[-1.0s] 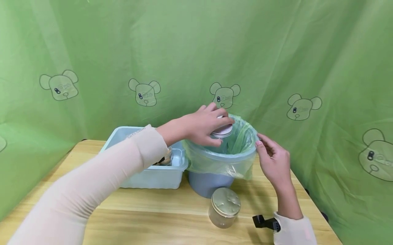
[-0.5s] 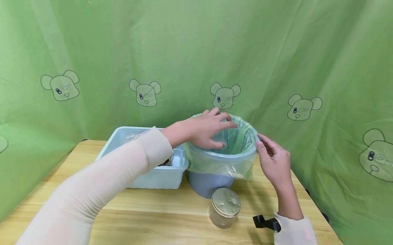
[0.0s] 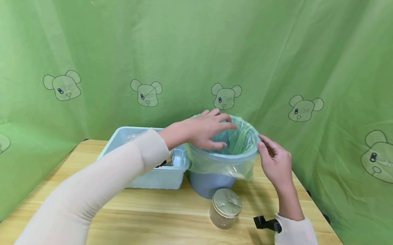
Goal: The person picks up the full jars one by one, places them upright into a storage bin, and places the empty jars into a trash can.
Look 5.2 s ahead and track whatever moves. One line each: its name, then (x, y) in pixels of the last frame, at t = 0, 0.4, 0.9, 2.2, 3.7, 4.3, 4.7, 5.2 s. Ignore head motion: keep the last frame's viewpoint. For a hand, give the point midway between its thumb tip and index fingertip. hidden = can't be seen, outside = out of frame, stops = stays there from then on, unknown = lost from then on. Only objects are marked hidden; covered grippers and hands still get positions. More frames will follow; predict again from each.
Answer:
left hand: (241, 136) (241, 140) (241, 158) (244, 201) (244, 218) (247, 223) (249, 221) (250, 220)

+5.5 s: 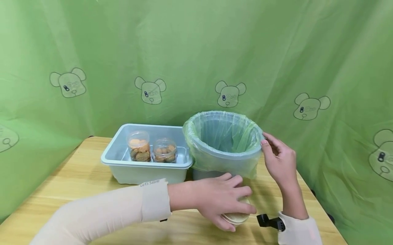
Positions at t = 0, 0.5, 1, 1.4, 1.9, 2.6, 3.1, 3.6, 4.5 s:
empty clear jar with gold lid: (234, 211) (235, 201) (235, 183) (226, 164) (222, 139) (222, 127) (221, 128) hidden hidden
left hand: (253, 219) (255, 209) (257, 184) (253, 161) (245, 139) (242, 126) (239, 127) (244, 132) (240, 126)

